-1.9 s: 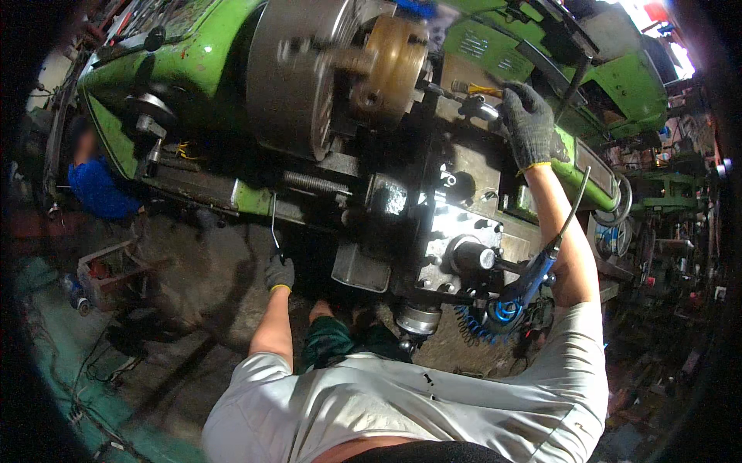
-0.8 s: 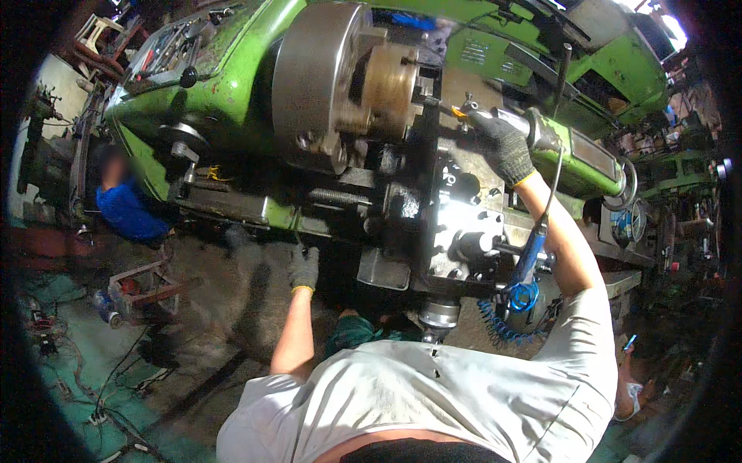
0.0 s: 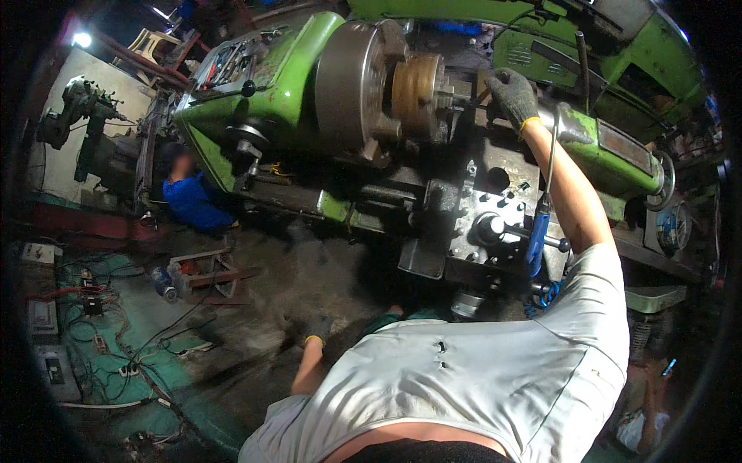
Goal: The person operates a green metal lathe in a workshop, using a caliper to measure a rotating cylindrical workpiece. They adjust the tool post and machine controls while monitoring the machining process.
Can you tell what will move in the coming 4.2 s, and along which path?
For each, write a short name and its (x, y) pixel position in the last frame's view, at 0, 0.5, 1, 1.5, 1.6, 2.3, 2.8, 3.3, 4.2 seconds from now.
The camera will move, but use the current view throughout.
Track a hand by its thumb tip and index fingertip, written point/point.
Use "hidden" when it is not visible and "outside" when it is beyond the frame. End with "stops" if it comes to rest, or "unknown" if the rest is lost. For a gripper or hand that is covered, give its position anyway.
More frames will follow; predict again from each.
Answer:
small yellow-handled brush: (479, 90) (483, 95) (505, 113) (510, 173) (509, 172) (515, 154) (481, 94) (481, 91) (476, 102)
left hand: (332, 318)/(326, 314) (330, 327)/(327, 325) (328, 324)/(327, 321) (335, 321)/(331, 319) (333, 310)/(329, 308) (343, 338)/(338, 337) (332, 337)/(331, 336) (333, 350)/(334, 350) (338, 365)/(338, 367)
right hand: (489, 80)/(494, 77) (494, 75)/(501, 83) (520, 117)/(521, 111) (534, 172)/(523, 169) (533, 166)/(519, 168) (535, 151)/(531, 151) (501, 85)/(502, 82) (500, 83)/(502, 81) (492, 96)/(499, 93)

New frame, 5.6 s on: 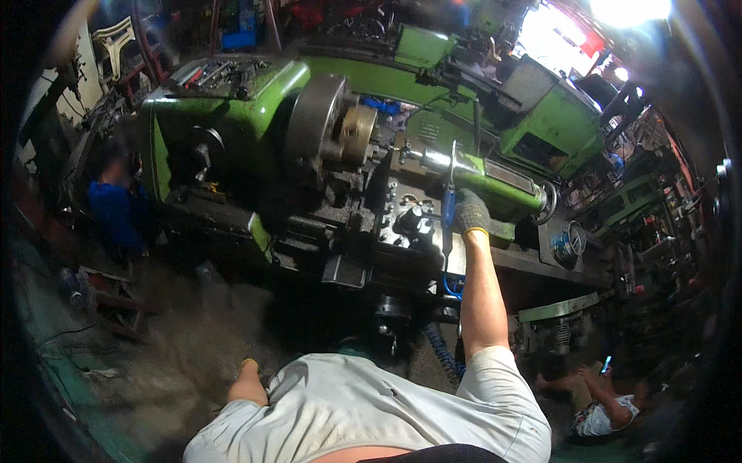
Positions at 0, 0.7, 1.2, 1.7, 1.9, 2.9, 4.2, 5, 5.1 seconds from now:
blue air blow gun: (448, 208) (448, 208) (448, 208) (448, 208) (448, 208) (448, 208) (504, 187) (412, 161) (410, 162)
bent metal lathe control lever with black knob: (270, 250) (270, 250) (270, 250) (270, 250) (270, 250) (271, 245) (273, 262) (286, 256) (286, 256)
left hand: (265, 350)/(264, 355) (261, 357)/(259, 361) (263, 360)/(262, 364) (286, 348)/(285, 348) (295, 345)/(293, 343) (271, 258)/(268, 260) (294, 291)/(288, 289) (421, 223)/(412, 205) (420, 224)/(411, 206)
right hand: (457, 200)/(460, 193) (455, 203)/(455, 200) (456, 197)/(455, 196) (447, 198)/(444, 195) (445, 198)/(442, 192) (463, 215)/(471, 201) (503, 184)/(500, 184) (405, 174)/(408, 157) (403, 173)/(407, 157)

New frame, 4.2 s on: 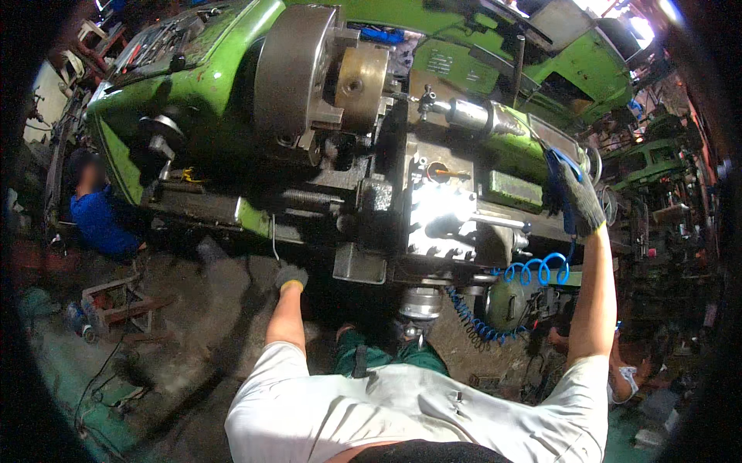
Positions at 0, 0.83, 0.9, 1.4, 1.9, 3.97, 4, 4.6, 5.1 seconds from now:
blue air blow gun: (563, 174) (441, 122) (439, 123) (440, 124) (439, 124) (489, 118) (486, 116) (478, 100) (484, 103)
left hand: (302, 270)/(295, 266) (459, 218)/(449, 194) (458, 218)/(447, 194) (458, 216)/(448, 194) (456, 217)/(447, 194) (459, 218)/(451, 194) (459, 218)/(451, 194) (457, 220)/(444, 198) (453, 220)/(445, 196)
right hand: (559, 166)/(551, 160) (431, 136)/(435, 113) (429, 136)/(433, 113) (431, 135)/(432, 114) (429, 134)/(432, 112) (462, 80)/(453, 99) (464, 78)/(454, 98) (454, 73)/(442, 85) (459, 71)/(446, 85)

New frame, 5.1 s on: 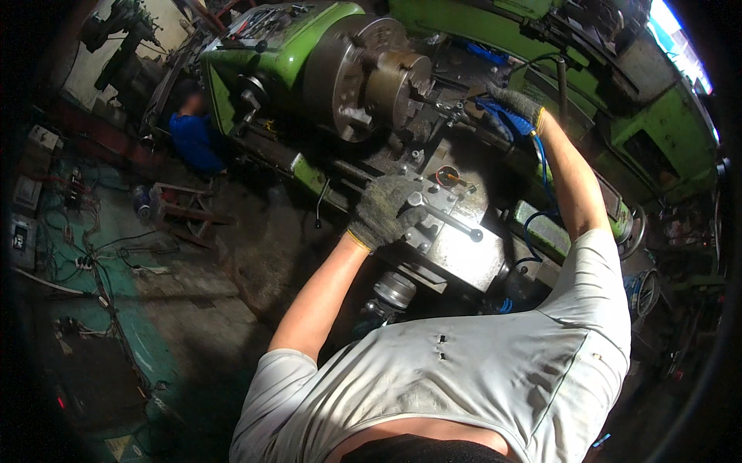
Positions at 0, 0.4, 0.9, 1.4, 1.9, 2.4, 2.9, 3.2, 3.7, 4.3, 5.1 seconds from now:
small yellow-handled brush: (457, 179) (457, 179) (457, 179) (457, 179) (457, 179) (457, 179) (457, 179) (451, 173) (462, 162) (465, 99) (462, 97)
blue air blow gun: (508, 117) (501, 131) (457, 135) (452, 142) (448, 144) (520, 146) (441, 210) stops
bent metal lathe control lever with black knob: (319, 204) (319, 204) (319, 204) (319, 204) (319, 204) (319, 204) (319, 204) (319, 204) (324, 197) (315, 176) (313, 190)
left hand: (425, 211)/(423, 187) (427, 210)/(425, 185) (426, 210)/(424, 186) (426, 210)/(425, 186) (425, 209)/(424, 185) (425, 209)/(424, 182) (347, 216)/(339, 202) (321, 249)/(315, 241) (324, 212)/(324, 220) (319, 191)/(316, 187) (299, 297)/(295, 297)
right hand: (489, 82)/(479, 95) (479, 96)/(471, 102) (450, 147)/(459, 118) (450, 150)/(455, 127) (447, 157)/(455, 134) (503, 146)/(515, 129) (507, 187)/(521, 163) (462, 185)/(469, 174) (487, 169)/(492, 157) (484, 88)/(491, 88) (473, 78)/(484, 84)

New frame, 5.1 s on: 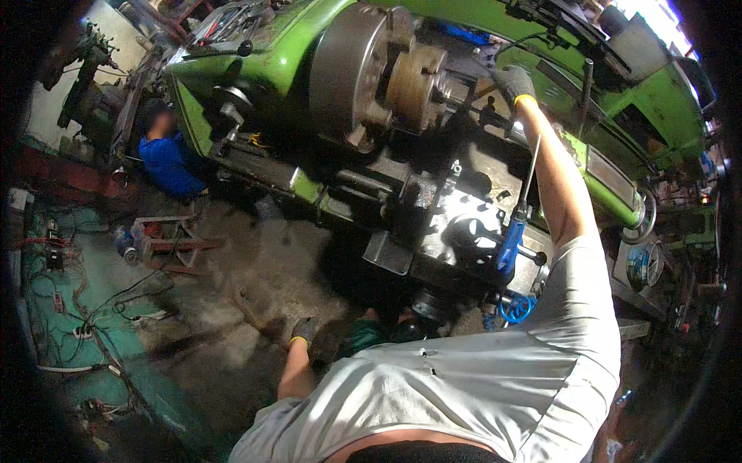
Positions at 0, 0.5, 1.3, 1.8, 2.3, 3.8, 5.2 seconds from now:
small yellow-handled brush: (481, 93) (474, 93) (470, 101) (470, 110) (466, 104) (505, 141) (493, 173)
left hand: (317, 318)/(311, 317) (312, 336)/(312, 329) (315, 321)/(314, 323) (313, 326)/(308, 326) (317, 345)/(317, 331) (310, 343)/(310, 338) (282, 326)/(281, 323)
right hand: (491, 72)/(499, 76) (497, 83)/(497, 80) (487, 106)/(490, 89) (486, 137)/(484, 111) (477, 123)/(478, 104) (528, 129)/(530, 120) (530, 168)/(533, 176)

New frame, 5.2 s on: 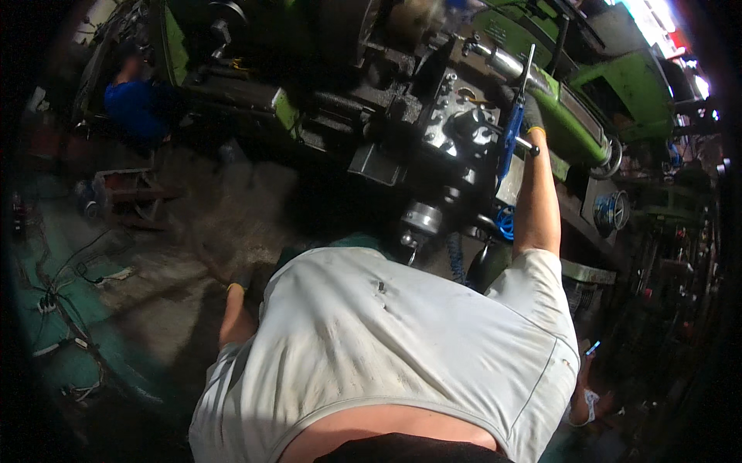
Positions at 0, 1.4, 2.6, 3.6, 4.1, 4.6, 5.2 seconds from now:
left hand: (254, 269)/(252, 266) (258, 247)/(255, 247) (281, 268)/(275, 265) (287, 241)/(283, 240) (302, 230)/(299, 230) (290, 228)/(289, 231) (316, 222)/(315, 216)
right hand: (509, 96)/(511, 105) (520, 124)/(522, 125) (512, 107)/(508, 105) (515, 115)/(513, 113) (512, 127)/(517, 129) (523, 127)/(525, 133) (504, 116)/(508, 114)

